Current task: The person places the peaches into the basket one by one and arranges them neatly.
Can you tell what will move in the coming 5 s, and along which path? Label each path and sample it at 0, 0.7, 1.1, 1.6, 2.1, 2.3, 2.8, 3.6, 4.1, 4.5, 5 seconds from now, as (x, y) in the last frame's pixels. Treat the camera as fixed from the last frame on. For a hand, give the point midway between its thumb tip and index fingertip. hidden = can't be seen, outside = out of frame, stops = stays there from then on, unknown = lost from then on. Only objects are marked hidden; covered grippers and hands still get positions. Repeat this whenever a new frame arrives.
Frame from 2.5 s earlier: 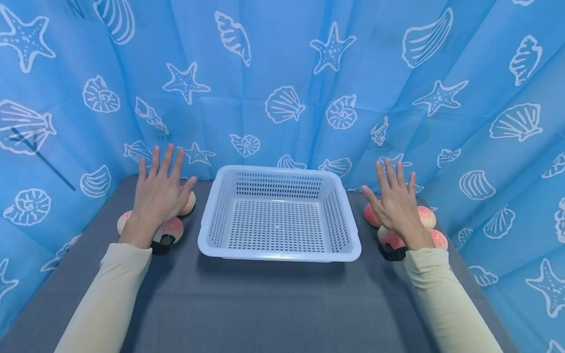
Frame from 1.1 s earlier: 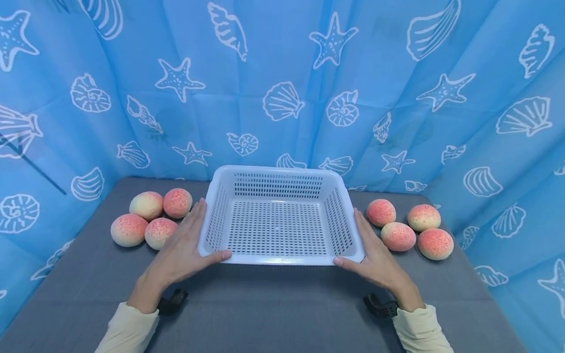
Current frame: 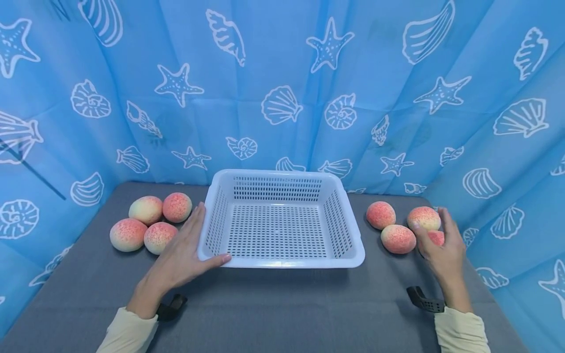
pink and yellow peach: (434, 243) (435, 246) (436, 246) (439, 244) (447, 233) (448, 228) (435, 216) (323, 159) (265, 167) (247, 180) (238, 197)
right hand: (435, 215) (455, 241) (442, 240) (442, 237) (448, 226) (450, 222) (436, 209) (324, 158) (264, 166) (245, 182) (236, 201)

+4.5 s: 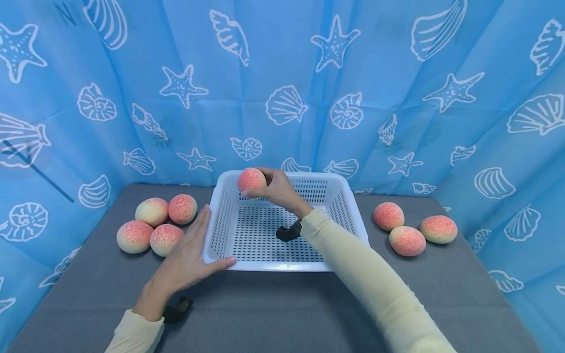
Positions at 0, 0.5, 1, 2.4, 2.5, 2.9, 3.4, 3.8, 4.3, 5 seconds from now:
pink and yellow peach: (252, 182) (243, 199) (242, 209) stops
right hand: (250, 184) (241, 203) (241, 214) (253, 197) (255, 193) (269, 180) (305, 191) (342, 200) (376, 206) (423, 200)

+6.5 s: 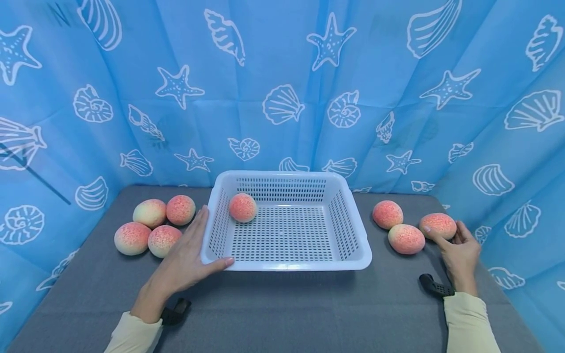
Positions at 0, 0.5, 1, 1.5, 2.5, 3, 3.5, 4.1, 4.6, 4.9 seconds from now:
pink and yellow peach: (438, 227) (438, 226) (437, 226) (440, 223) (434, 196) (412, 192) (360, 164) (293, 165) (276, 186) (271, 198)
right hand: (451, 224) (449, 223) (447, 222) (450, 218) (442, 196) (420, 190) (369, 163) (301, 162) (278, 185) (272, 197)

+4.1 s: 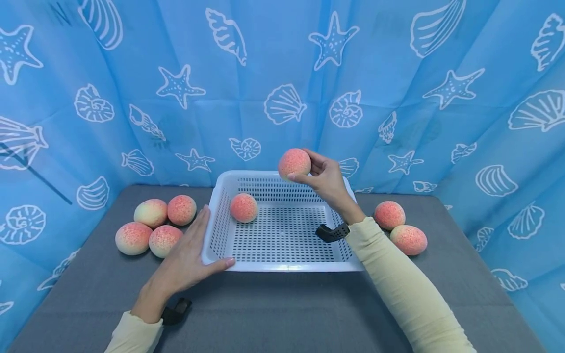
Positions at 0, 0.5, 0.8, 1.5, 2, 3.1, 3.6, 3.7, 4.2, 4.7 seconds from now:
pink and yellow peach: (295, 165) (277, 187) (272, 198) (271, 210) (276, 211) (272, 208) stops
right hand: (302, 162) (279, 185) (273, 197) (273, 208) (280, 209) (276, 205) (285, 188) (287, 185) (307, 182) (338, 206)

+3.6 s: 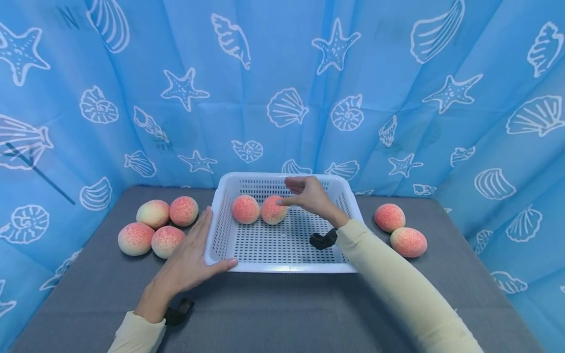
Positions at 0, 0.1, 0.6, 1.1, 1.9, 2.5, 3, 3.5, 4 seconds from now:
right hand: (287, 190) (289, 187) (309, 184) (340, 208) (398, 210) (432, 221) (419, 233) (415, 240) (424, 234)

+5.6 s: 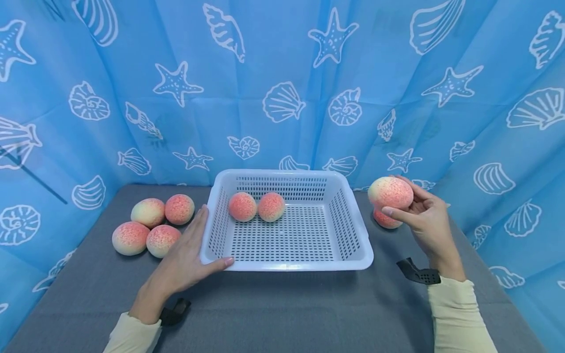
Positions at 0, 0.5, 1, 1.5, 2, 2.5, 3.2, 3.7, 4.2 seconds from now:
pink and yellow peach: (390, 194) (338, 162) (307, 164) (302, 183) (296, 196) (298, 203) stops
right hand: (395, 193) (342, 162) (308, 163) (302, 183) (296, 198) (300, 207) stops

